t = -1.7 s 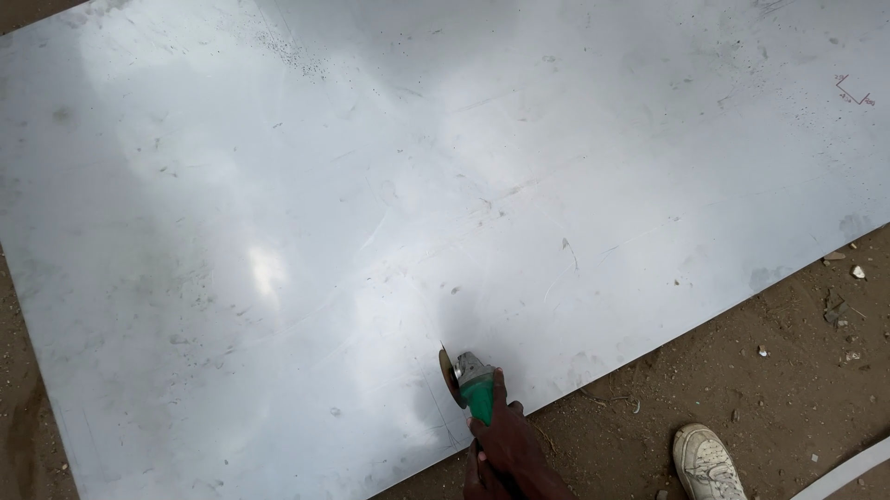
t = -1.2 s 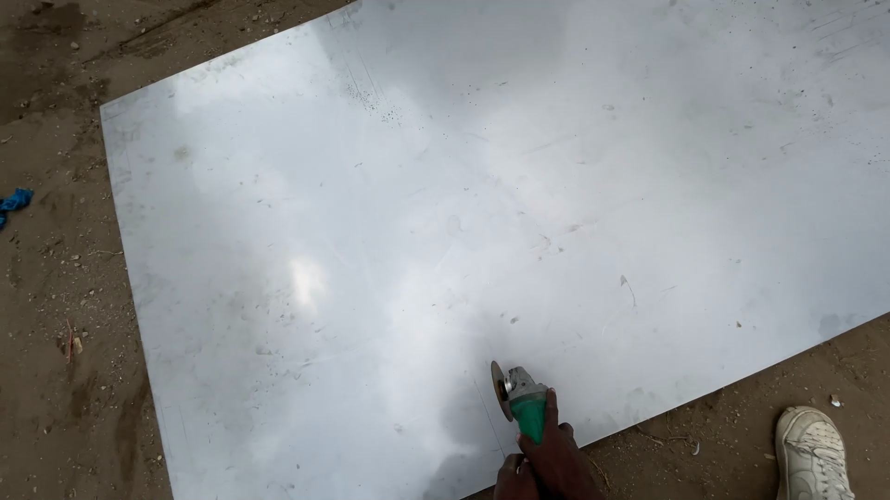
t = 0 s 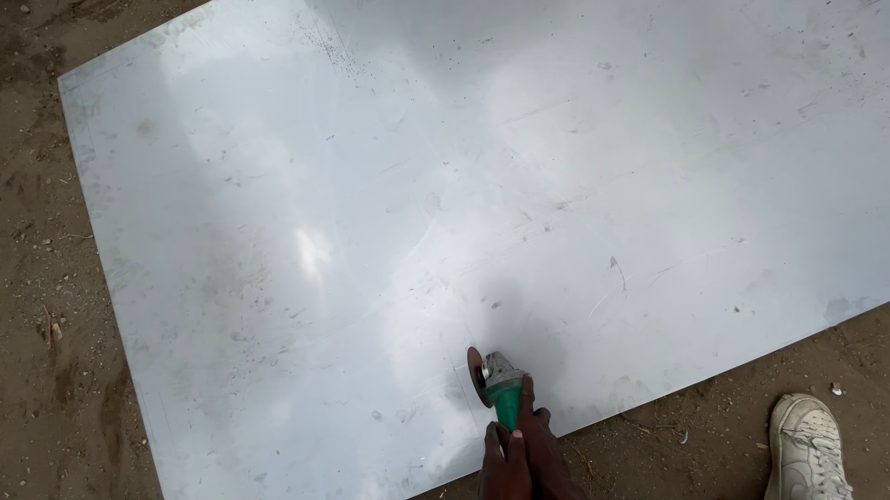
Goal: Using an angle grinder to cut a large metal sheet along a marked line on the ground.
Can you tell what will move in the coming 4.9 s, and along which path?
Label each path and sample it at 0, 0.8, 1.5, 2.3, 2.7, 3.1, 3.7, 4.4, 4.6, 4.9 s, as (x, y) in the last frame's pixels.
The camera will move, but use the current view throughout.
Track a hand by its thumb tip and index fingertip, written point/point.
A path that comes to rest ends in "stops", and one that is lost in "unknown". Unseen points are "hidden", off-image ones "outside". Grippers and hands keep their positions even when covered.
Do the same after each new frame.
green angle grinder: (505, 397) (501, 389) (490, 361) (507, 389) (500, 386) (495, 379) (491, 368) (492, 365) (489, 360) (482, 350)
left hand: (516, 430)/(507, 433) (519, 432)/(497, 424) (499, 406)/(482, 399) (516, 411)/(502, 402) (512, 416)/(502, 409) (505, 409)/(496, 401) (503, 400)/(491, 390) (502, 393)/(492, 387) (499, 391)/(490, 383) (493, 380)/(484, 373)
right hand: (495, 419)/(532, 373) (491, 411)/(526, 364) (480, 383)/(516, 338) (495, 410)/(532, 368) (489, 408)/(524, 362) (483, 403)/(517, 356) (482, 397)/(517, 350) (481, 386)/(515, 340) (482, 388)/(516, 342) (475, 373)/(511, 329)

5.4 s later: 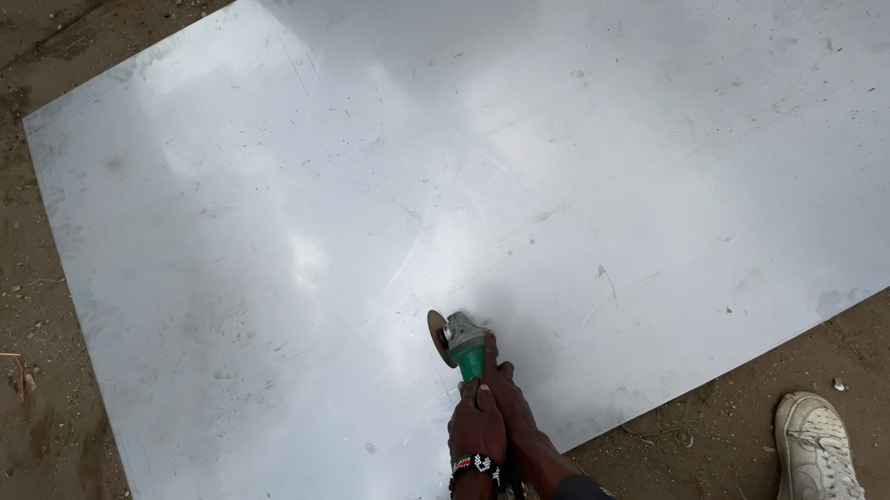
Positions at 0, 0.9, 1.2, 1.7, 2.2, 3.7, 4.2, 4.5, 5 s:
green angle grinder: (469, 357) (492, 384) (480, 370) (474, 363) (475, 363) (466, 341) (460, 325) (452, 332) (467, 352)
left hand: (481, 388)/(472, 379) (503, 414)/(492, 408) (494, 403)/(485, 397) (489, 394)/(480, 387) (488, 394)/(481, 386) (479, 369)/(471, 362) (471, 352)/(464, 347) (463, 365)/(447, 352) (502, 419)/(454, 376)
right hand: (462, 384)/(497, 335) (489, 410)/(524, 363) (480, 397)/(516, 351) (474, 392)/(508, 344) (475, 393)/(508, 345) (467, 374)/(499, 327) (461, 360)/(494, 313) (441, 349)/(477, 299) (460, 377)/(500, 322)

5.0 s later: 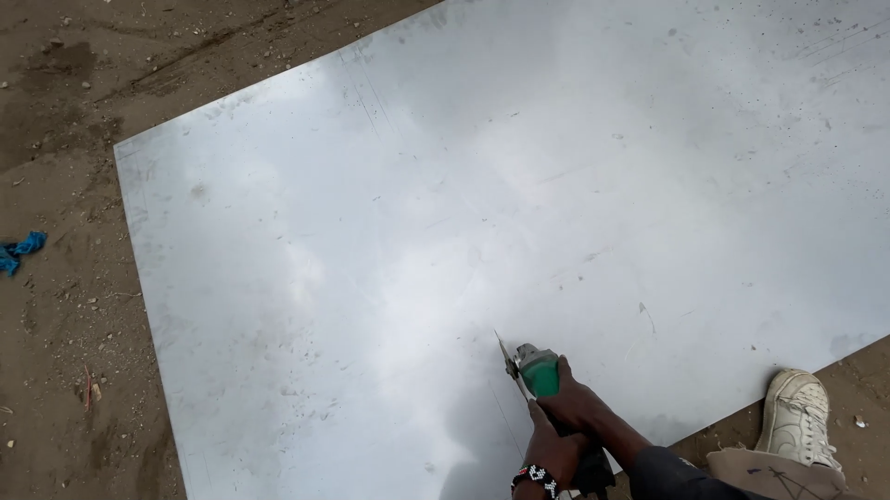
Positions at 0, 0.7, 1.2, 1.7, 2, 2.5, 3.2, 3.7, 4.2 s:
green angle grinder: (540, 378) (530, 355) (527, 348) (524, 346) (521, 341) (515, 330) stops
left hand: (583, 439)/(526, 400) (562, 420)/(518, 382) (557, 419)/(512, 381) (557, 416)/(527, 381) (552, 411)/(520, 377) (543, 399)/(516, 361) stops
right hand: (535, 400)/(564, 353) (523, 375)/(551, 335) (521, 371)/(548, 330) (518, 369)/(544, 327) (516, 363)/(541, 321) (509, 351)/(535, 310) (514, 358)/(541, 316) stops

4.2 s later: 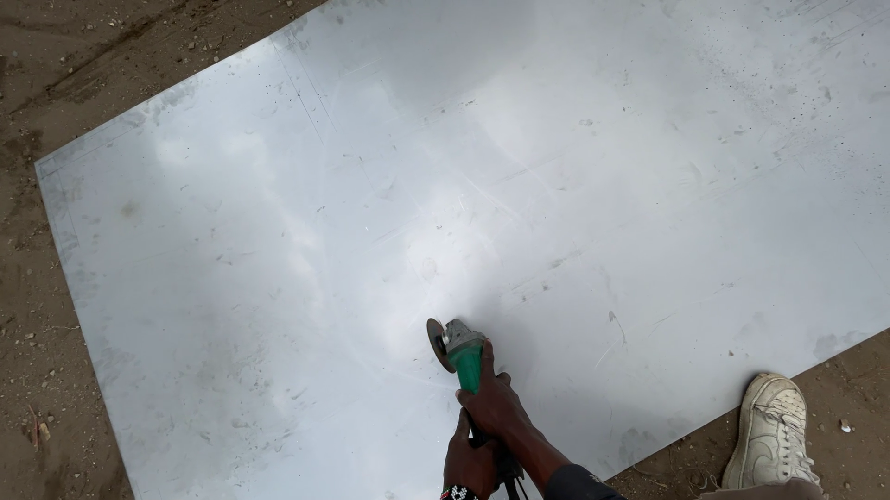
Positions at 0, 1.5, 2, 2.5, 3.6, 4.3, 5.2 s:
green angle grinder: (466, 361) hidden (672, 363) (509, 378) (456, 354) (454, 342) (438, 317)

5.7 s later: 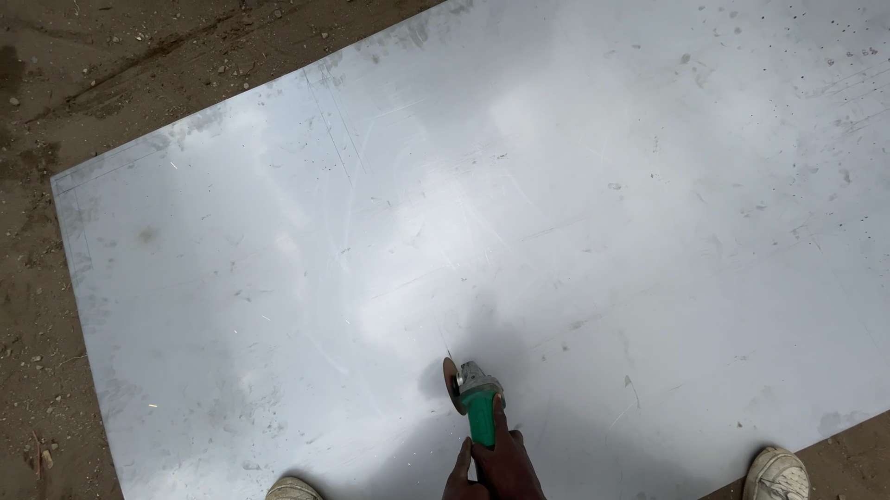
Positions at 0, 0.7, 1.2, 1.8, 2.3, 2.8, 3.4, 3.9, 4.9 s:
green angle grinder: (480, 406) (480, 400) (495, 440) (487, 419) (478, 394) (475, 390) (462, 373) (457, 354) (477, 395)
right hand: (474, 441)/(504, 397) (477, 431)/(502, 385) (486, 477)/(517, 427) (485, 451)/(510, 405) (476, 425)/(497, 379) (471, 421)/(497, 376) (460, 405)/(485, 358) (454, 383)/(481, 339) (472, 424)/(498, 381)

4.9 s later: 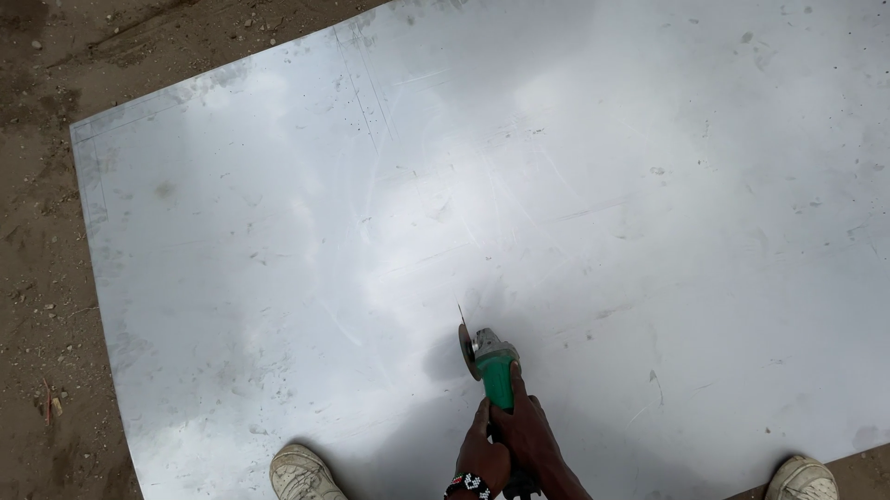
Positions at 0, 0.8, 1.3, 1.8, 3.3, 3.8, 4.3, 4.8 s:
green angle grinder: (495, 372) (490, 361) (489, 351) (488, 350) (480, 337) (482, 329) (484, 331) (479, 320)
left hand: (490, 454)/(485, 398) (488, 443)/(478, 387) (485, 439)/(478, 379) (483, 439)/(477, 377) (476, 417)/(470, 358) (476, 411)/(470, 356) (478, 408)/(470, 356) (475, 398)/(467, 350)
right hand: (490, 400)/(518, 360) (485, 387)/(514, 348) (487, 380)/(514, 339) (486, 377)/(513, 337) (481, 364)/(507, 322) (481, 359)/(508, 320) (480, 358)/(507, 319) (475, 346)/(502, 305)

